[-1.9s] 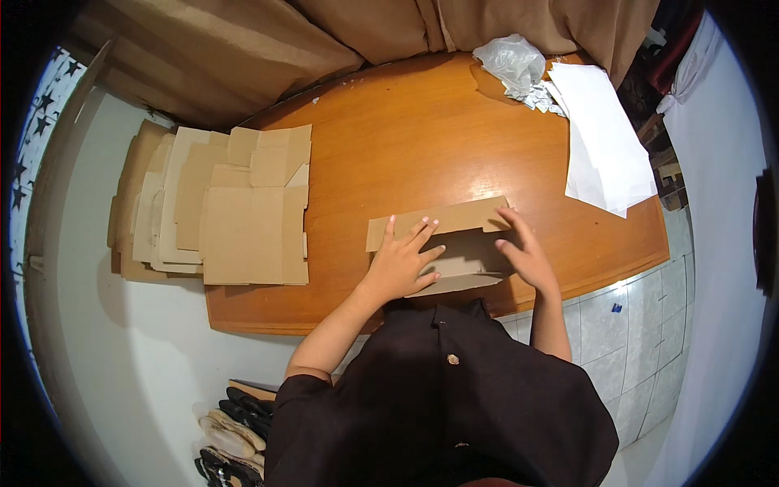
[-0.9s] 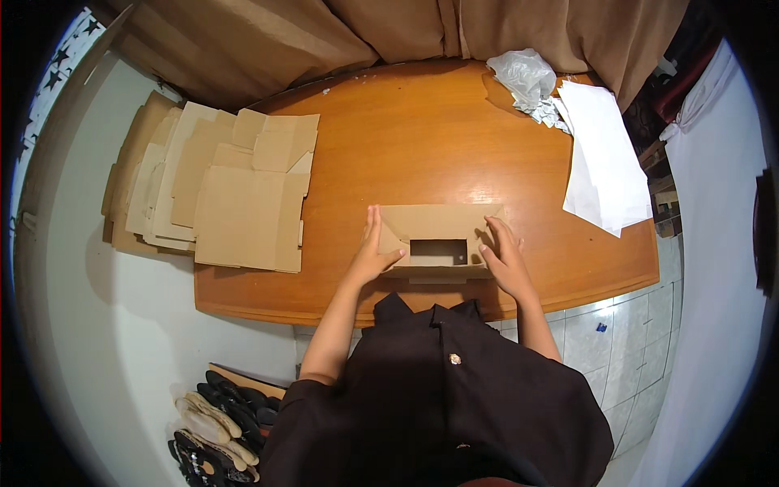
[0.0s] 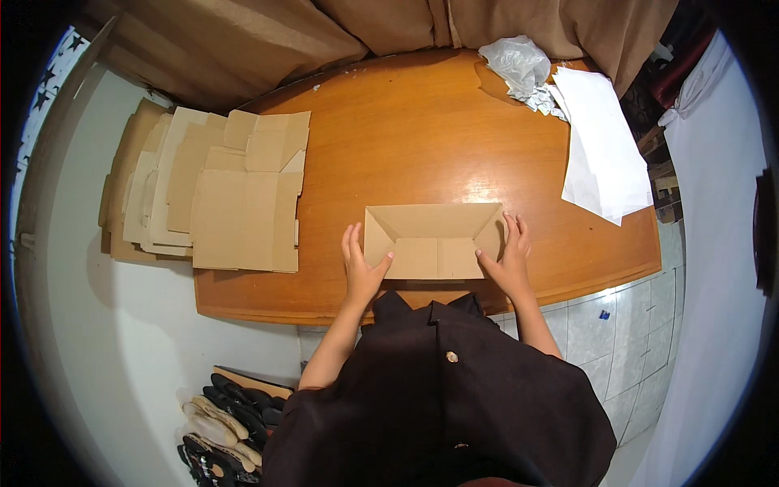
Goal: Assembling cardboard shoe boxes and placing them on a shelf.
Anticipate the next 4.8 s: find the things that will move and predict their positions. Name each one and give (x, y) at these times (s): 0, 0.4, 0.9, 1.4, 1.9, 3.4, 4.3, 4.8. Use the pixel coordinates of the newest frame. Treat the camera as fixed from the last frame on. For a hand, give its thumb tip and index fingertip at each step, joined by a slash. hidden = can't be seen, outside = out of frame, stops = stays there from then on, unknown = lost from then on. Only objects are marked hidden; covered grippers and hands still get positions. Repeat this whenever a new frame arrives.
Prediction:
brown cardboard shoe box: (435, 241) (435, 241) (389, 176) (407, 194) (419, 184) (444, 191) (445, 189) (444, 184)
white paper sheet: (604, 142) (604, 142) (604, 142) (604, 142) (604, 142) (539, 182) (549, 213) (529, 222)
left hand: (392, 257)/(361, 226) (370, 254)/(356, 243) (379, 218)/(339, 185) (453, 264)/(470, 259) (403, 237)/(396, 218) (432, 240)/(424, 230) (452, 212)/(452, 206) (500, 209)/(495, 211)
right hand: (478, 257)/(505, 218) (484, 250)/(506, 219) (474, 208)/(481, 189) (474, 207)/(487, 169) (483, 189)/(502, 161) (542, 226)/(542, 224) (520, 256)/(527, 245) (513, 243)/(515, 234)

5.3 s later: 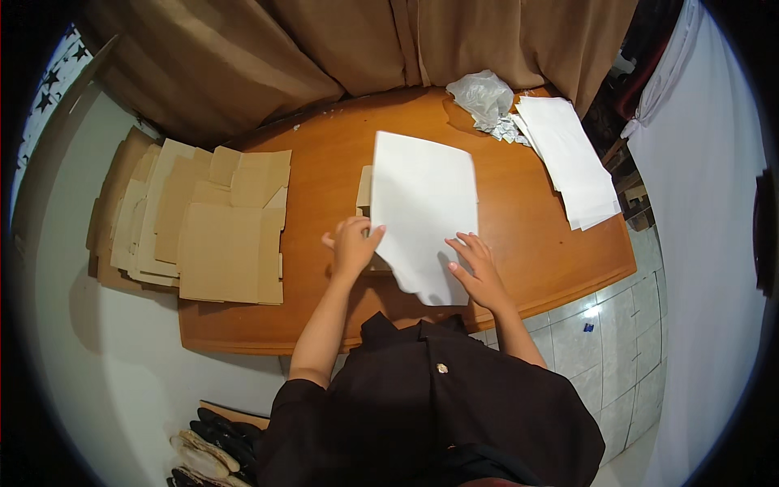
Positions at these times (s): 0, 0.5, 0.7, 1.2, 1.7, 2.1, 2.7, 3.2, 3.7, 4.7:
brown cardboard shoe box: (366, 201) (366, 201) (366, 201) (366, 201) (366, 201) (366, 201) (366, 201) (366, 201) (419, 213) (414, 231)
white paper sheet: (425, 217) (410, 234) (410, 234) (419, 245) (419, 252) (425, 227) (423, 237) (424, 242) (414, 241) hidden
small silica gel packet: hidden hidden hidden hidden hidden (499, 151) (508, 202) (505, 204) (411, 231) hidden
left hand: (386, 232)/(377, 237) (387, 222)/(385, 197) (417, 244)/(432, 226) (427, 263)/(442, 248) (434, 272)/(447, 265) (425, 242)/(435, 231) (405, 260)/(411, 239) (403, 238)/(398, 235) (397, 229)/(394, 213) (368, 259)/(318, 236)
right hand: (448, 269)/(448, 246) (445, 278)/(449, 259) (450, 276)/(455, 257) (491, 214)/(498, 200) (498, 154)/(503, 140) (499, 160)/(501, 155) (502, 201)/(508, 198) (509, 201)/(509, 196) (436, 207)/(446, 187) (456, 240)/(480, 213)

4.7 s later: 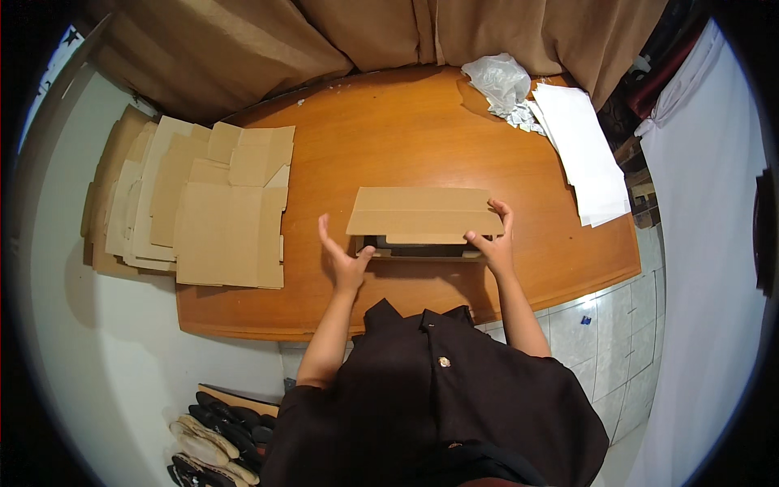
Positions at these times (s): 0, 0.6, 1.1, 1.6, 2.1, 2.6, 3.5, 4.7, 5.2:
brown cardboard shoe box: (426, 220) (433, 214) (436, 220) (405, 221) (387, 229) (233, 388) hidden hidden hidden
left hand: (376, 247)/(323, 221) (400, 246)/(383, 228) (407, 258)/(393, 238) (369, 254)/(346, 238) (386, 276)/(371, 257) (274, 449)/(251, 425) unknown
right hand: (468, 231)/(494, 204) (467, 250)/(488, 217) (473, 270)/(482, 233) (481, 239)/(496, 214) (443, 273)/(447, 246) (330, 403)/(314, 384) unknown

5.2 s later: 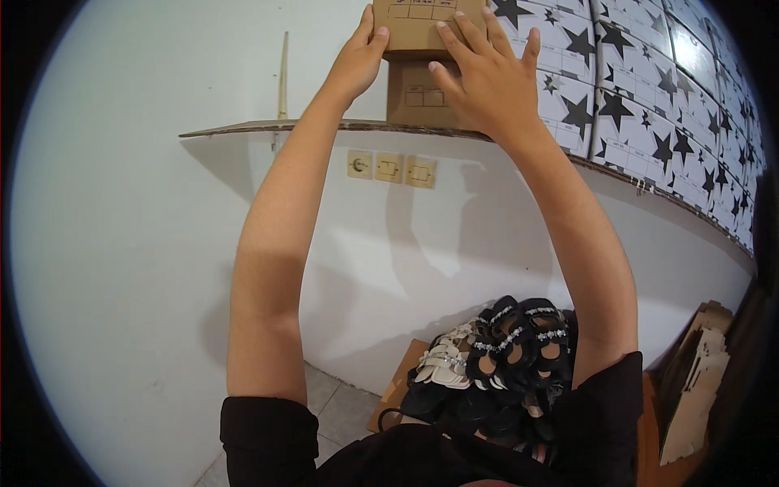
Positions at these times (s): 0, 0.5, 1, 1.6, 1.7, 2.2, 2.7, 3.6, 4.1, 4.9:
brown cardboard shoe box: (426, 24) (433, 50) (441, 42) hidden hidden hidden hidden hidden hidden hidden
brown cardboard shoe box blank: (696, 402) (696, 402) (696, 402) (696, 402) (696, 402) (696, 402) (696, 402) (698, 419) (703, 416) hidden
left hand: (383, 27)/(363, 7) (401, 43)/(379, 26) (350, 358)/(361, 335) (488, 393)/(497, 371) (521, 415)/(531, 393) outside (636, 481)/(646, 476) (647, 471)/(655, 462) (654, 468)/(655, 465) (711, 413)/(707, 418)
right hand: (445, 65)/(446, 29) (479, 94)/(477, 56) (603, 350)/(617, 331) outside unknown

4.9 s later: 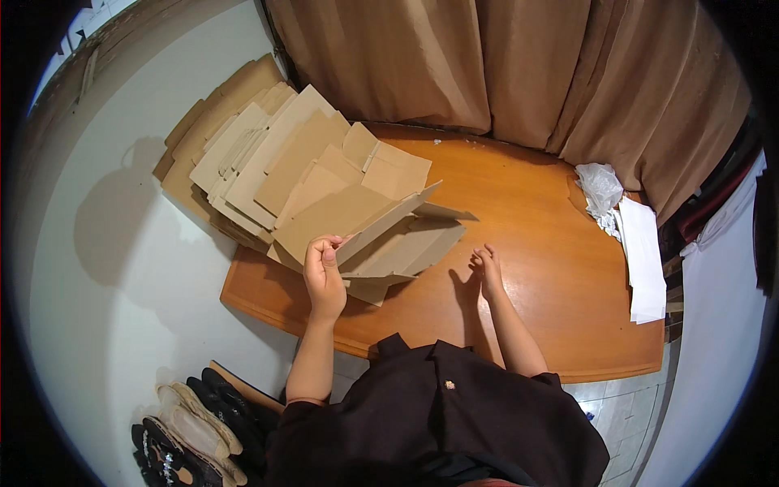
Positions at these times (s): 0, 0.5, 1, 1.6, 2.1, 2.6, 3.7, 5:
brown cardboard shoe box blank: (377, 241) (412, 247) (445, 229) (472, 259) (465, 288) (455, 291) (464, 279) (465, 263)
left hand: (327, 249)/(336, 248) (311, 233)/(324, 233) (326, 254)/(339, 249) (390, 254)/(422, 262) (382, 254)/(410, 255) (380, 248)/(400, 238) (396, 231)/(409, 237) (407, 274)/(400, 259)
right hand: (477, 251)/(484, 245) (494, 238)/(491, 238) (525, 240)/(518, 234) (547, 273)/(539, 260) (529, 268)/(516, 269) (525, 264)/(528, 251) (524, 264)/(516, 262) (539, 290)/(536, 272)

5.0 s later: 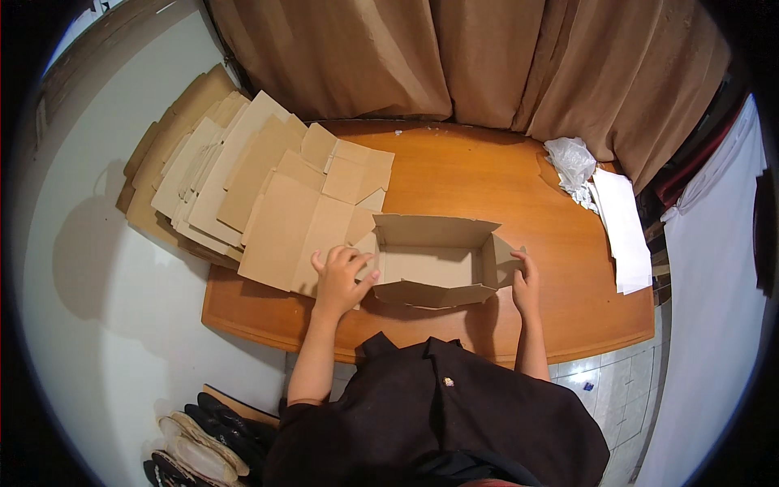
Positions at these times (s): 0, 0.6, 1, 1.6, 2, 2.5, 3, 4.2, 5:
brown cardboard shoe box blank: (436, 259) (437, 262) (430, 267) (423, 270) (423, 272) (424, 271) (430, 270) (429, 277) (435, 276)
left hand: (379, 275)/(370, 260) (418, 241)/(411, 201) (408, 271)/(408, 261) (346, 252)/(350, 235) (345, 257)/(337, 234) (388, 266)/(366, 235) (400, 278)/(371, 230) (435, 275)/(443, 237) (401, 267)/(374, 229)
right hand: (519, 273)/(513, 256) (484, 284)/(511, 244) (503, 263)/(512, 244) (477, 277)/(484, 243) (475, 281)/(486, 244) (460, 279)/(481, 236) (472, 264)/(494, 236) (470, 307)/(464, 252) (486, 273)/(495, 249)

